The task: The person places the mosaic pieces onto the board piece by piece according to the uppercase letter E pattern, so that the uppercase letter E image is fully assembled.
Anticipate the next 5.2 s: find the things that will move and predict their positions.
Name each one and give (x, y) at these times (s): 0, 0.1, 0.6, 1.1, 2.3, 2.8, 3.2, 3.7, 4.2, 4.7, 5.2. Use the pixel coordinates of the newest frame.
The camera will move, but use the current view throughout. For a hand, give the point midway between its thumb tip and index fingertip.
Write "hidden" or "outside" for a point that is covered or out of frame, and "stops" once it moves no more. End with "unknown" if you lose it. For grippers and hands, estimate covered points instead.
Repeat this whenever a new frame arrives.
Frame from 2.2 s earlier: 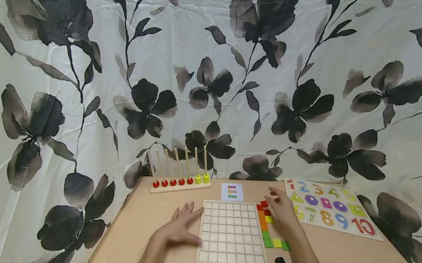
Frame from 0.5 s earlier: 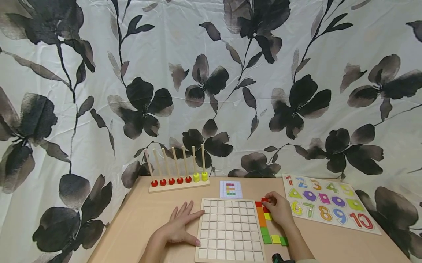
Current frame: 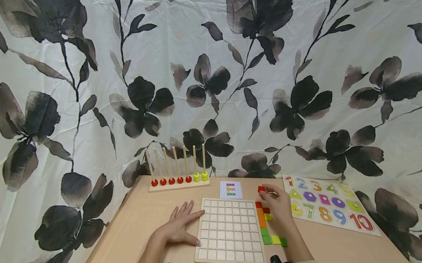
red square tile: (261, 189) (259, 188) (241, 183) (227, 192) (223, 208) stops
right hand: (262, 190) (259, 189) (240, 185) (226, 193) (222, 209) (221, 211) (224, 204) (253, 187) (262, 196) (263, 206) (265, 211)

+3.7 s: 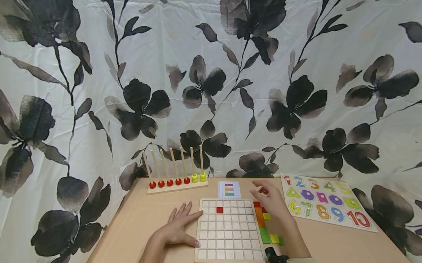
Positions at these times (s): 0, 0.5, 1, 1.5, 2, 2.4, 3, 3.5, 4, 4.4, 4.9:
red square tile: (264, 210) (264, 210) (264, 210) (264, 209) (265, 208) (266, 203) (262, 189) (247, 190) (231, 198) (227, 204) (227, 210)
right hand: (251, 187) (260, 195) (262, 205) (263, 210) (264, 211) (265, 204) (261, 190) (246, 192) (229, 199) (225, 206) (226, 211)

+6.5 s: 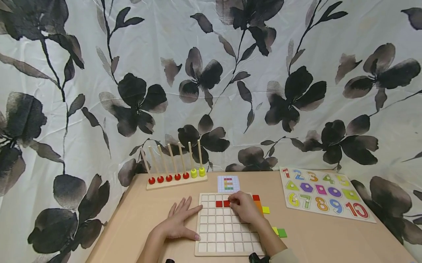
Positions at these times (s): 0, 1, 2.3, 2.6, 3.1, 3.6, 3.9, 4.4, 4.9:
red square tile: (256, 198) (256, 198) (255, 198) (256, 198) (256, 196) (256, 188) (252, 186) (245, 187) (236, 193)
right hand: (228, 204) (249, 189) (256, 198) (256, 198) (258, 197) (258, 187) (253, 186) (244, 187) (236, 194)

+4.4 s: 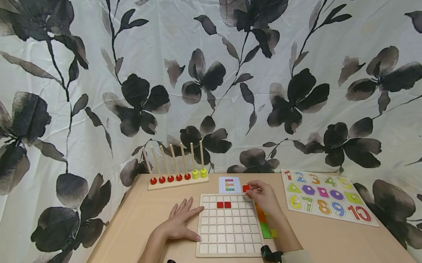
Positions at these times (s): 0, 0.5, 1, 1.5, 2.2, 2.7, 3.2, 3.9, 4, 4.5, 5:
red square tile: (247, 188) (238, 195) (236, 199) (235, 202) stops
right hand: (246, 189) (237, 196) (235, 200) (234, 203) (234, 204) (234, 206) (239, 199) (257, 193) (259, 193) (267, 199) (265, 209)

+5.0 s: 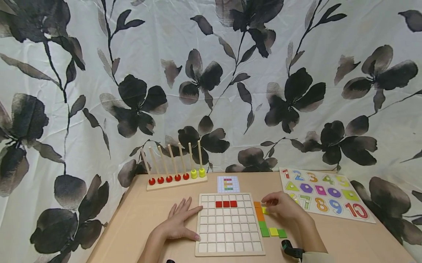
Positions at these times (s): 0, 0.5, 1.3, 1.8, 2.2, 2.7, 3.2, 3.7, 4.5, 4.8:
yellow square tile: (265, 210) (266, 210) (268, 204) (260, 196) (252, 190) (236, 191) (227, 190) (223, 197) (220, 209) (219, 210)
right hand: (263, 208) (263, 212) (266, 205) (260, 197) (252, 192) (236, 191) (227, 192) (222, 198) (218, 210) (218, 212)

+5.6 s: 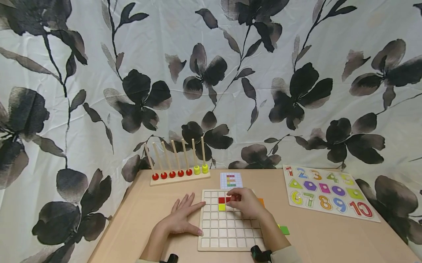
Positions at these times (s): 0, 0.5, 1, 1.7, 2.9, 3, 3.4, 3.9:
orange square tile: (261, 201) (261, 201) (261, 201) (259, 201) (259, 195) (259, 193) (257, 187) (246, 188)
right hand: (226, 202) (239, 192) (251, 190) (258, 200) (258, 195) (258, 192) (255, 188) (245, 188)

